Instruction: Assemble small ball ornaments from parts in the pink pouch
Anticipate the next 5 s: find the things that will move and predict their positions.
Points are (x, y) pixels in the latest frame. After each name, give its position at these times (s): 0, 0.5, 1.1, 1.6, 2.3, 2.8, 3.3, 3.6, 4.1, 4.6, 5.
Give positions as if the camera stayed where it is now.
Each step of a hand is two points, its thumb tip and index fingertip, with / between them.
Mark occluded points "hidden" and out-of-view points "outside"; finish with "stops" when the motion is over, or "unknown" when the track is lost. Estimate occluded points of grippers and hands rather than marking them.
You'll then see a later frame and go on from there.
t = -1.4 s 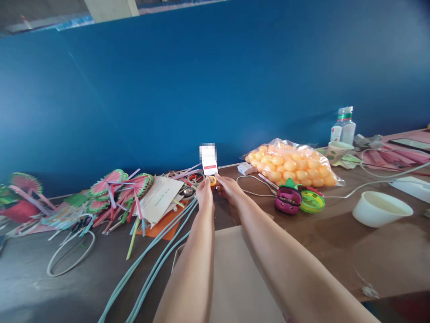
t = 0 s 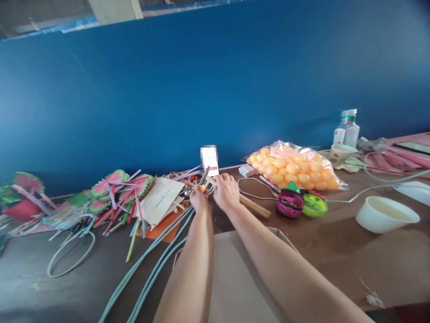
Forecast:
small orange ball: (202, 188) (202, 187) (201, 188) (200, 187) (199, 187) (200, 187) (201, 188) (201, 188) (199, 188) (202, 183) (211, 183)
wooden-handled hammer: (236, 196) (237, 195) (236, 194) (235, 193) (235, 193) (235, 193) (235, 194) (235, 194) (241, 195) (241, 202) (243, 205)
left hand: (196, 184)/(199, 186) (195, 183)/(197, 185) (194, 185)/(197, 186) (193, 185)/(196, 186) (192, 185)/(196, 186) (193, 184)/(197, 185) (193, 184)/(198, 186) (194, 184)/(198, 185) (192, 185)/(196, 185) (196, 182)/(199, 180) (205, 178)/(208, 178)
right hand: (217, 184)/(215, 180) (216, 184)/(214, 179) (216, 184)/(214, 180) (217, 184)/(214, 178) (217, 183)/(215, 177) (216, 184)/(214, 177) (216, 184)/(213, 178) (216, 184)/(213, 178) (220, 184)/(218, 180) (219, 192)/(218, 190) (215, 177)/(212, 180)

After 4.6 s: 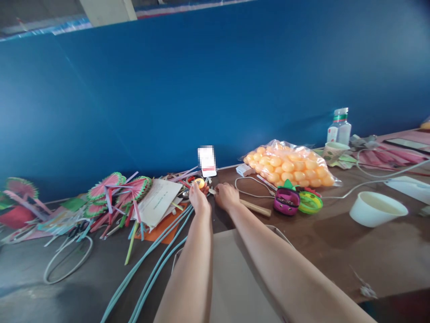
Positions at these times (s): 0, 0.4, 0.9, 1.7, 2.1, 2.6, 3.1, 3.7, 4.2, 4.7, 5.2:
small orange ball: (200, 183) (209, 183) (209, 181) (210, 182) (210, 183) (213, 183) (215, 185) (216, 186) (216, 185) (211, 185) (207, 185)
tiny metal ornament part: hidden hidden hidden hidden hidden hidden hidden hidden (279, 188) (214, 181) (209, 180)
left hand: (194, 182)/(196, 180) (203, 178)/(206, 178) (210, 177)/(210, 176) (211, 179)/(213, 178) (211, 179)/(214, 180) (211, 179)/(213, 180) (214, 181)/(214, 183) (215, 181)/(215, 183) (213, 181)/(215, 182) (208, 181)/(210, 181) (204, 181)/(205, 181)
right hand: (216, 192)/(215, 189) (212, 177)/(210, 180) (212, 178)/(210, 180) (213, 178)/(212, 183) (213, 179)/(212, 184) (216, 178)/(215, 184) (282, 186)/(280, 189) (290, 202)/(286, 205) (283, 189)/(280, 189) (220, 180)/(220, 176) (215, 181)/(213, 175)

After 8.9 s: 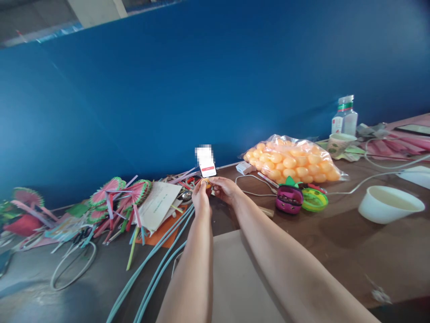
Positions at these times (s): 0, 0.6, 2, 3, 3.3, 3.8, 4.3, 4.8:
small orange ball: (208, 185) (207, 184) (207, 183) (204, 183) (200, 187) stops
wooden-handled hammer: (244, 204) (244, 204) (244, 204) (244, 204) (240, 202) (233, 191) stops
left hand: (204, 180)/(205, 178) (204, 180)/(206, 178) (204, 180)/(206, 177) (199, 180)/(202, 181) (193, 184)/(197, 184) stops
right hand: (208, 180)/(210, 181) (208, 180)/(212, 182) (209, 174)/(211, 180) (208, 176)/(212, 182) (215, 196)/(218, 190) (214, 180)/(214, 175) (211, 181)/(209, 178) (212, 181)/(208, 177)

